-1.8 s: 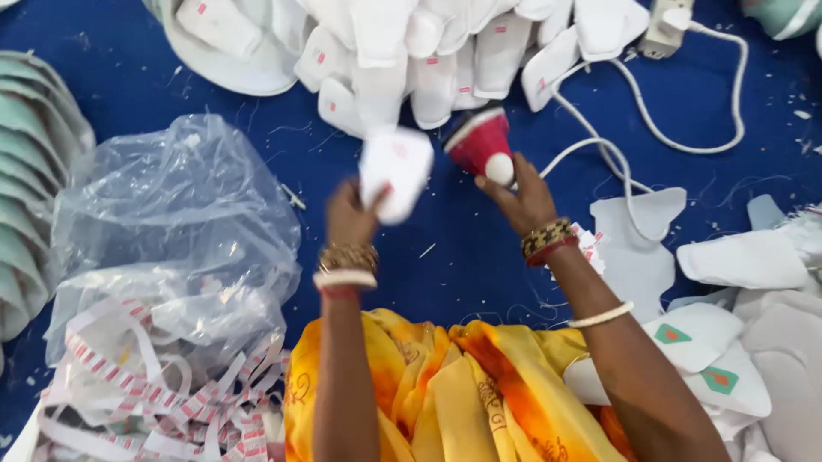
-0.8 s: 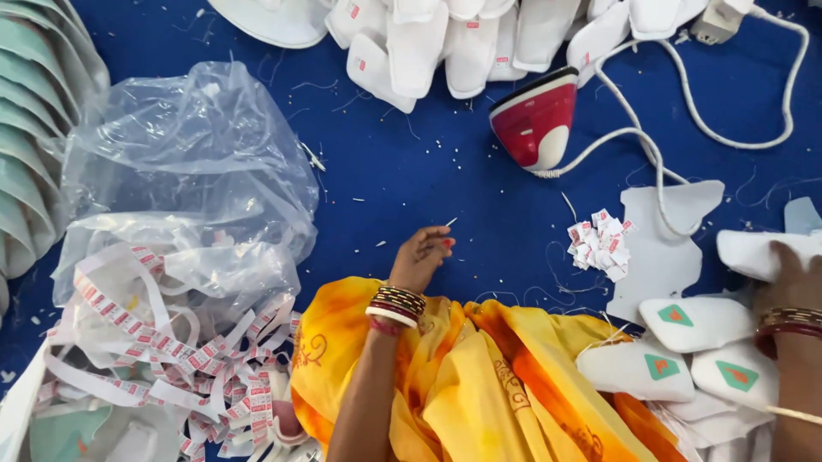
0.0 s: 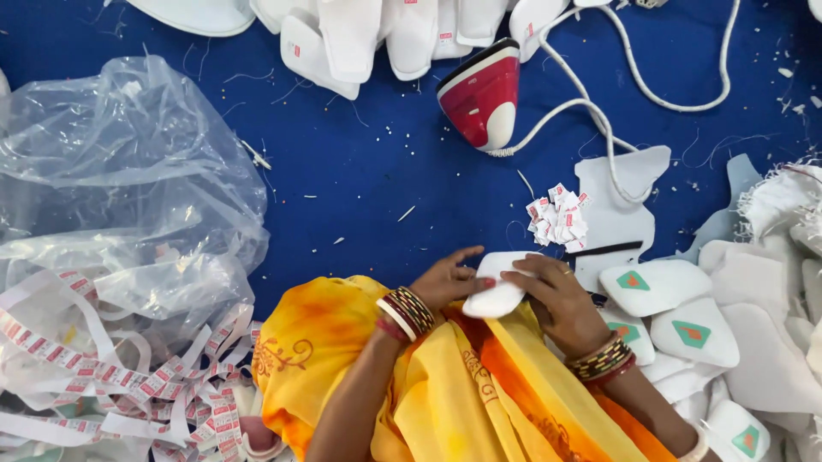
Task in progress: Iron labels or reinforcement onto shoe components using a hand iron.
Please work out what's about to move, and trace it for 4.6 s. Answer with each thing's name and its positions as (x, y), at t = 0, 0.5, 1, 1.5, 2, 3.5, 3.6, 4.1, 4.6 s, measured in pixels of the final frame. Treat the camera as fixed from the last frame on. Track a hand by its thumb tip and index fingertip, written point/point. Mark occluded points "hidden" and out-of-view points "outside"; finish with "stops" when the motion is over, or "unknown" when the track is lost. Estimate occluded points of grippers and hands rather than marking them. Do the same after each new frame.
red and white hand iron: (480, 98) (480, 98) (480, 98) (480, 98) (480, 98) (465, 165) (459, 157) (443, 182) (447, 188)
white shoe tongue: (501, 282) (429, 230) (431, 218) (430, 212) (422, 211) (431, 209) (433, 210) (427, 224) (430, 229)
small red and white label: hidden hidden hidden (548, 218) (431, 203) hidden (429, 198) hidden hidden
left hand: (484, 274)/(481, 249) (423, 236)/(404, 210) (432, 249)/(416, 213) (431, 246)/(416, 214) (432, 249)/(424, 205) (432, 251)/(425, 207) (431, 250)/(423, 211) (433, 244)/(400, 224) (436, 244)/(397, 219)
right hand: (529, 294)/(511, 272) (618, 224)/(607, 207) (567, 222)/(569, 215) (551, 219)/(555, 208) (435, 199)/(439, 191) (422, 186)/(453, 166) (416, 173)/(449, 158) (404, 192)/(433, 172) (409, 196)/(439, 175)

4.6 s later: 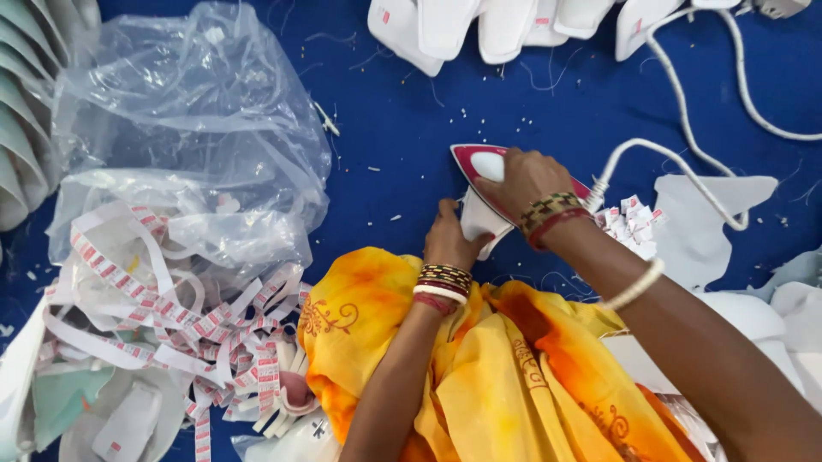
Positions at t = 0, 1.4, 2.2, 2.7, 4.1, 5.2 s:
red and white hand iron: (514, 180) (581, 109) (581, 109) (581, 109) (531, 138) (496, 156)
white shoe tongue: (484, 219) outside hidden hidden hidden hidden
white shoe tongue: hidden (703, 319) (470, 196) (478, 184) (480, 180) (475, 195)
small red and white label: hidden hidden hidden (528, 195) (480, 172) hidden
left hand: (492, 235)/(455, 204) (465, 215)/(468, 198) (474, 208)/(450, 183) (477, 216)/(472, 190) (475, 218)/(481, 175) (480, 219)/(451, 184)
right hand: (477, 182)/(509, 165) (703, 364)/(701, 292) (651, 208)/(663, 199) (532, 196)/(529, 188) (517, 119)/(544, 120) (463, 152)/(500, 142)

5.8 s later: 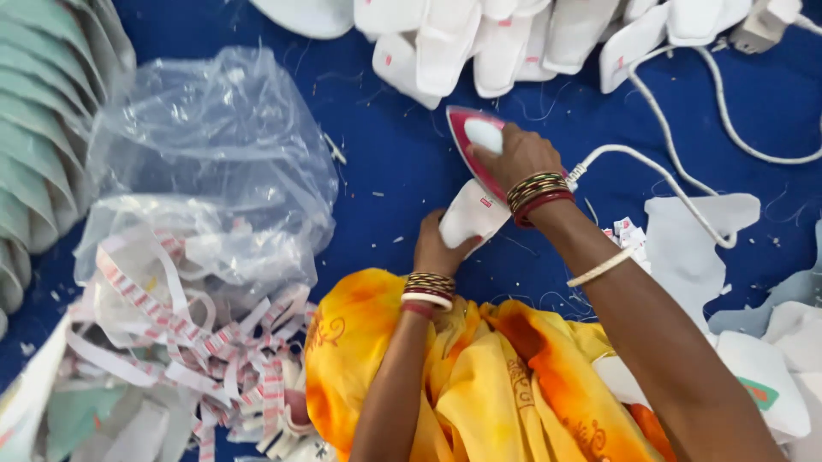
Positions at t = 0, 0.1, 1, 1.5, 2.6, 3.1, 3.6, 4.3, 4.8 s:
red and white hand iron: (496, 151) (515, 100) (569, 129) (569, 129) (569, 129) (569, 129) (563, 112) (522, 182) (500, 200)
white shoe tongue: (473, 216) (462, 210) (391, 5) hidden hidden hidden hidden hidden hidden
white shoe tongue: (760, 385) (760, 385) (755, 373) (576, 235) (483, 212) (478, 210) (479, 211) (479, 213) (472, 231)
small red and white label: hidden hidden hidden hidden (497, 220) (488, 204) (484, 203) hidden hidden
left hand: (476, 237)/(445, 210) (453, 215)/(442, 208) (446, 236)/(447, 222) (478, 233)/(489, 231) (485, 246)/(479, 220) (485, 246)/(484, 206) (484, 248)/(479, 207) (484, 247)/(481, 208) (482, 247)/(454, 216)
right hand: (469, 150)/(502, 135) (510, 132)/(538, 111) (715, 358)/(747, 319) (572, 264)/(569, 254) (504, 217)/(503, 210) (491, 199)/(497, 196) (561, 150)/(578, 125) (482, 191)/(513, 174) (470, 205)/(498, 185)

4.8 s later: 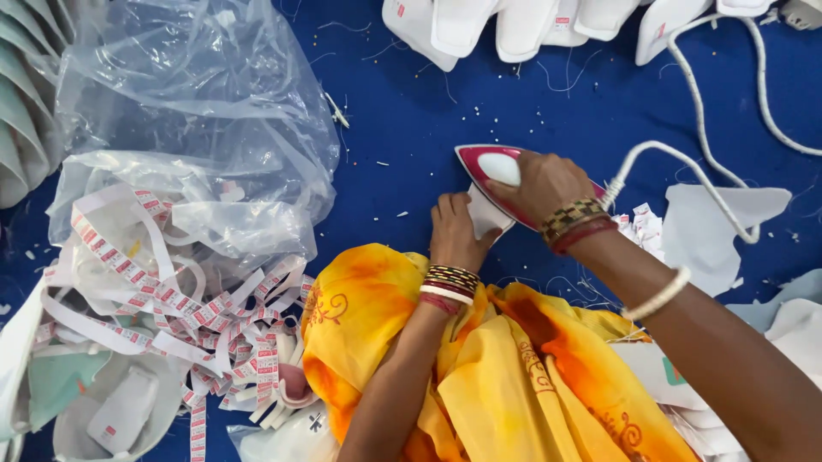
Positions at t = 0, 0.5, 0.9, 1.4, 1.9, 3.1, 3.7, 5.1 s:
red and white hand iron: (520, 181) (516, 188) (570, 63) (605, 79) (605, 79) (605, 79) (605, 79) (532, 157)
white shoe tongue: (488, 213) (485, 217) (472, 147) hidden hidden hidden hidden hidden
white shoe tongue: (652, 371) (652, 371) (652, 371) (652, 371) (657, 363) (496, 187) (492, 183) (483, 181)
small red and white label: hidden hidden hidden hidden hidden (636, 216) (504, 177) hidden
left hand: (495, 230)/(468, 195) (490, 231)/(458, 194) (462, 167)/(446, 151) (487, 149)/(486, 124) (497, 228)/(502, 214) (480, 208)/(468, 184) (485, 209)/(475, 181) (477, 211)/(488, 173)
right hand: (488, 185)/(519, 164) (489, 186)/(522, 171) (562, 108)/(590, 105) (636, 193)/(654, 164) (659, 397)/(657, 350) (639, 228)/(642, 215) (509, 172)/(502, 164) (498, 164)/(540, 152)

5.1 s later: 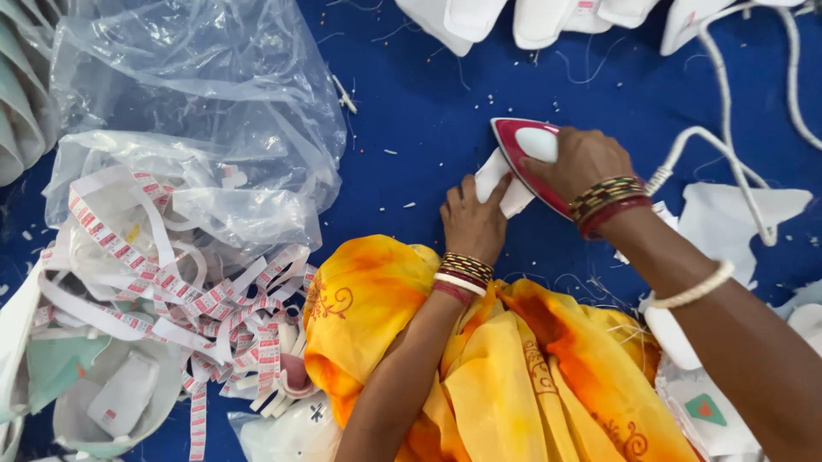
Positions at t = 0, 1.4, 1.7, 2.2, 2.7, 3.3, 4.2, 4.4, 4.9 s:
red and white hand iron: (555, 160) (582, 67) (659, 76) (635, 69) (635, 69) (635, 69) (635, 69) (635, 69) (635, 57)
white shoe tongue: (505, 184) (504, 182) outside hidden hidden hidden hidden hidden hidden
white shoe tongue: hidden hidden hidden hidden hidden (493, 189) (506, 183) stops
left hand: (494, 213)/(508, 175) (485, 196)/(469, 174) outside (469, 198)/(470, 182) (509, 221)/(511, 207) (490, 205)/(477, 191) (501, 212)/(503, 178) (496, 215)/(511, 170) (499, 219)/(508, 172)
right hand: (520, 166)/(564, 155) (563, 87)/(599, 61) (639, 113)/(658, 98) (798, 327)/outside outside (678, 205)/(679, 196) (517, 161)/(518, 157) (517, 164)/(523, 158) (612, 99)/(644, 63)

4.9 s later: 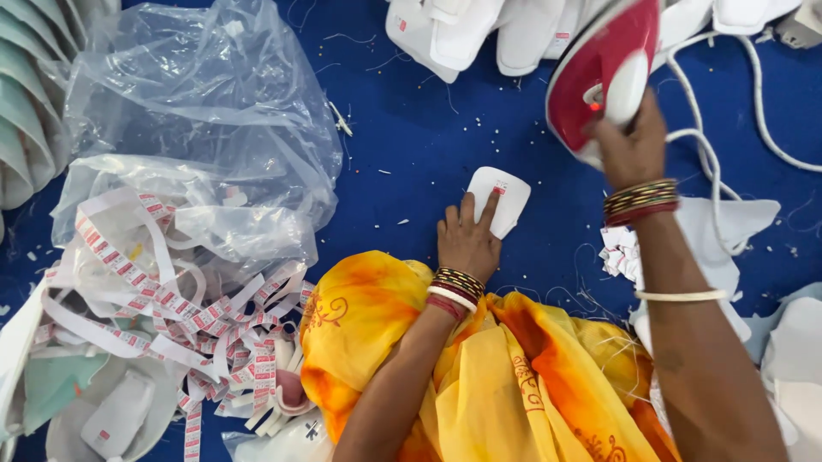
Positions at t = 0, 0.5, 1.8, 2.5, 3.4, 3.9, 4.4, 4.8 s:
red and white hand iron: (606, 77) (541, 170) (514, 160) (594, 104) stops
white shoe tongue: (497, 200) (495, 200) (497, 222) hidden hidden hidden hidden hidden
white shoe tongue: (691, 329) (691, 329) (691, 329) (691, 329) (489, 245) (484, 206) (494, 201) (499, 199)
small red and white label: hidden hidden hidden hidden hidden (646, 230) (622, 229) (535, 196)
left hand: (488, 236)/(493, 190) (489, 237)/(493, 189) (488, 238)/(461, 214) (485, 113)/(475, 92) (500, 219)/(484, 201) (493, 238)/(477, 200) (506, 227)/(482, 196) (509, 228)/(485, 197)
right hand: (586, 118)/(615, 83) (505, 184)/(535, 160) (491, 170)/(526, 148) (655, 191)/(673, 154) (602, 226)/(602, 202) (655, 231)/(657, 227) (637, 220)/(621, 217) (546, 201)/(541, 199)

